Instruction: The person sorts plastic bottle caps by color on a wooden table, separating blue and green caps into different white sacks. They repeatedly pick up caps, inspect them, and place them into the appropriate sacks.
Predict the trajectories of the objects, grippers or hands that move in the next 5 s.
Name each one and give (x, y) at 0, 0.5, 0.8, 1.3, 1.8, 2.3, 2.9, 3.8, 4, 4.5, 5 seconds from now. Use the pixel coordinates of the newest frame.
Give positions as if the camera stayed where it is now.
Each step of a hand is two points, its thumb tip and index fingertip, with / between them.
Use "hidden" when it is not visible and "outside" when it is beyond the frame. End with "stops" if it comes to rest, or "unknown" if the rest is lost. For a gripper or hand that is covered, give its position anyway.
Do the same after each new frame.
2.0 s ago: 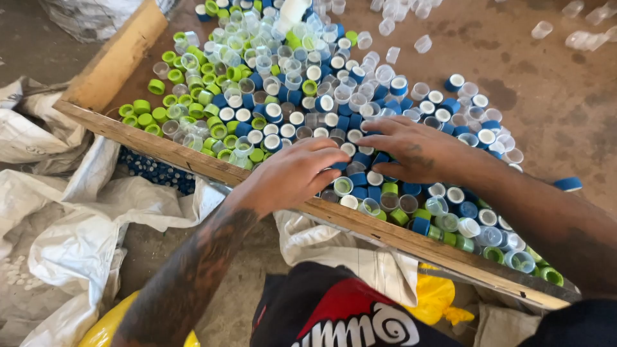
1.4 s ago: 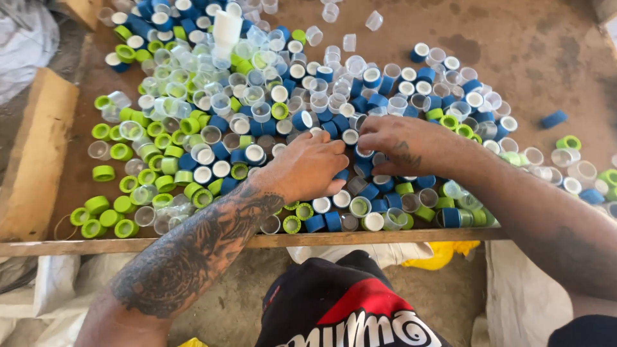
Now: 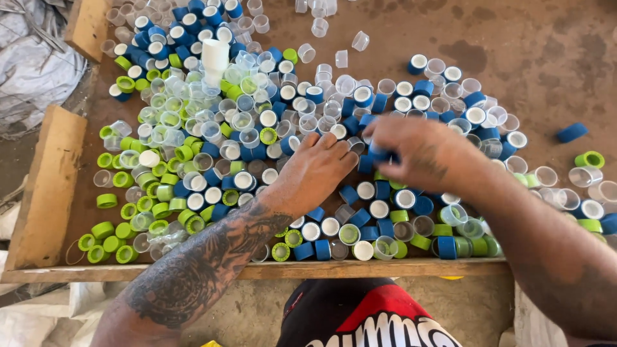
handful of blue caps: (380, 152) (373, 150) (370, 148) (410, 138) (401, 137) (380, 139) (374, 142) (368, 179) (367, 186) (381, 167) (379, 152)
handful of blue caps: hidden hidden hidden (359, 183) (370, 194) (346, 152) (345, 129) hidden hidden (329, 151) (288, 214)
left hand: (347, 171)/(348, 159) (322, 173)/(344, 153) (329, 200)/(334, 185) (372, 196)/(374, 167) (377, 209)/(392, 189) (359, 152)/(352, 131) (359, 131)/(349, 110) (336, 140)/(331, 149) (340, 136)/(339, 142) (321, 149)/(333, 143) (293, 233)/(298, 208)
right hand: (377, 166)/(379, 158) (365, 174)/(357, 163) (362, 162)/(372, 147) (409, 163)/(402, 145) (399, 160)/(391, 135) (378, 154)/(375, 140) (360, 117)/(367, 120) (372, 185)/(352, 181) (375, 188)/(357, 181) (385, 179)/(366, 160) (364, 165)/(356, 135)

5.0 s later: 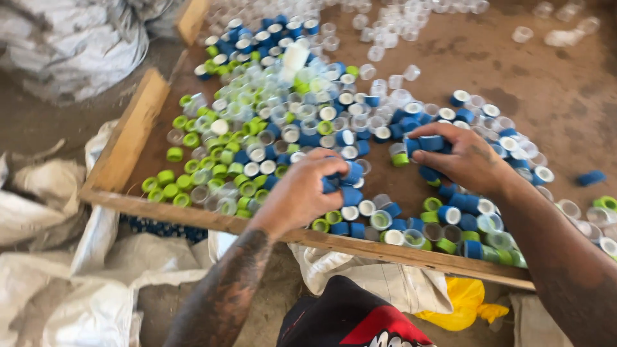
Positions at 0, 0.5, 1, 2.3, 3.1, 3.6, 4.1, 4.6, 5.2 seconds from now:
handful of blue caps: (427, 147) (421, 192) (276, 278) hidden hidden hidden hidden hidden hidden
handful of blue caps: (344, 181) (367, 176) (210, 318) hidden hidden hidden hidden hidden hidden
white bottle cap: (219, 127) (219, 127) (219, 127) (219, 127) (219, 127) (219, 127) (259, 123) (303, 118) hidden
left hand: (345, 198)/(353, 178) (365, 190)/(362, 157) (223, 326)/(215, 298) (41, 226)/(62, 224) (77, 153)/(98, 137) (207, 133)/(215, 113) (212, 123)/(211, 119) (276, 141)/(283, 129) (210, 134)/(225, 126)
right hand: (413, 155)/(409, 131) (409, 157)/(400, 157) (271, 264)/(263, 246) (95, 250)/(113, 240) (285, 219)/(282, 186) (298, 177)/(289, 161) (223, 129)/(223, 118) (307, 126)/(310, 114) (227, 156)/(215, 142)

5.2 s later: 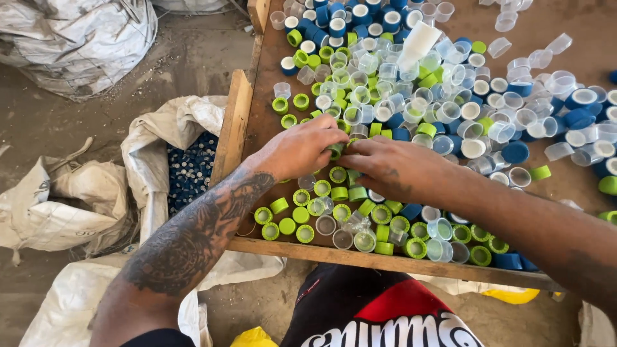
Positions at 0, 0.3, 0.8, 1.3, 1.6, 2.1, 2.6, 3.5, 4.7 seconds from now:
handful of green caps: (336, 149) (328, 150) (321, 145) (314, 140) (309, 137) (323, 125) (299, 109) (320, 128) (321, 136)
handful of green caps: hidden hidden hidden hidden (341, 145) (344, 158) (347, 171) (365, 166) (392, 148)
left hand: (329, 151)/(345, 140) (320, 146)/(342, 132) (304, 139)/(311, 147) (290, 130)/(294, 140) (312, 154)/(317, 138) (353, 142)/(358, 113) (316, 111)/(316, 90) (330, 135)/(340, 116) (343, 149)/(327, 143)
right hand: (359, 180)/(340, 163) (374, 178)/(357, 160) (377, 160)/(369, 139) (356, 174)/(327, 166) (353, 167)/(344, 149) (333, 132)/(326, 127) (358, 182)/(346, 176) (369, 176)/(347, 149) (410, 155)/(390, 137)

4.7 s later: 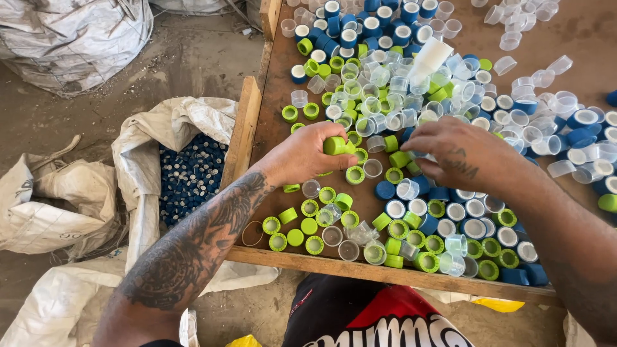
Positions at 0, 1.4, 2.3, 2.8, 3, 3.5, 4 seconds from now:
handful of green caps: (336, 147) (330, 140) (334, 147) (286, 91) (272, 88) (286, 102) (292, 212)
handful of green caps: (403, 160) (378, 167) (400, 131) hidden hidden hidden hidden
left hand: (359, 160)/(341, 153) (339, 151)/(337, 139) (346, 156)/(346, 147) (298, 98)/(304, 69) (287, 89)/(291, 68) (295, 110)/(299, 94) (284, 219)/(305, 206)
right hand: (421, 168)/(401, 149) (382, 179)/(387, 173) (397, 139)/(414, 134) (325, 139)/(303, 128) (312, 146)/(279, 123) (337, 169)/(324, 153) (353, 173)/(349, 166)

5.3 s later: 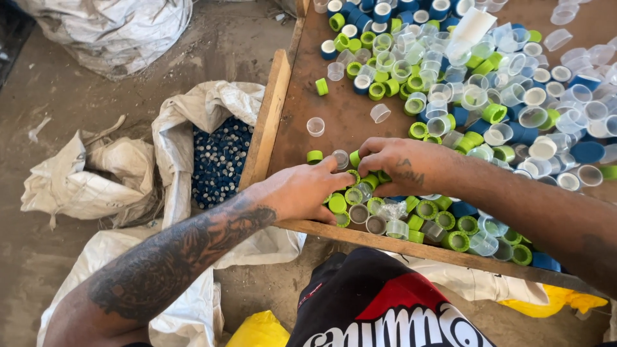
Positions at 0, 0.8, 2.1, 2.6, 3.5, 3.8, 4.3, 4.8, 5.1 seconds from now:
handful of green caps: hidden (363, 191) (331, 139) (290, 159) (308, 175) (309, 177) (311, 181) (303, 159) (314, 162)
handful of green caps: (359, 160) (457, 118) (435, 145) (387, 146) (312, 147) (319, 153) (324, 155) (357, 159) (373, 158)
left hand: (334, 226)/(351, 181) (351, 217)/(369, 196) (347, 158)/(346, 144) (303, 166)/(289, 157) (305, 192)/(305, 164) (302, 177)/(308, 166) (307, 190)/(315, 172) (304, 167)/(309, 151) (307, 169)/(314, 157)
right hand: (376, 196)/(364, 176) (452, 91)/(447, 82) (417, 169)/(407, 141) (393, 161)/(392, 153) (319, 171)/(292, 140) (316, 175)/(298, 144) (321, 175)/(313, 158) (353, 174)/(349, 151) (366, 177)/(364, 153)

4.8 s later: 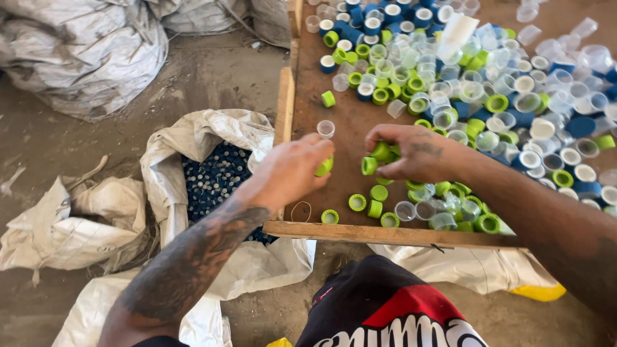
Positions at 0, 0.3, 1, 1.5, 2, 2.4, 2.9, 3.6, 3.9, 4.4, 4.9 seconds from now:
handful of green caps: (324, 167) (336, 168) (352, 167) outside outside outside outside outside outside hidden hidden
handful of green caps: (380, 159) (396, 156) (496, 172) outside outside outside outside outside hidden hidden hidden
left hand: (326, 174)/(329, 158) (329, 176)/(336, 163) (357, 181)/(351, 163) outside outside outside outside outside outside outside outside
right hand: (378, 173)/(370, 152) (392, 174)/(386, 152) (476, 180)/(494, 145) outside outside outside outside outside outside outside outside

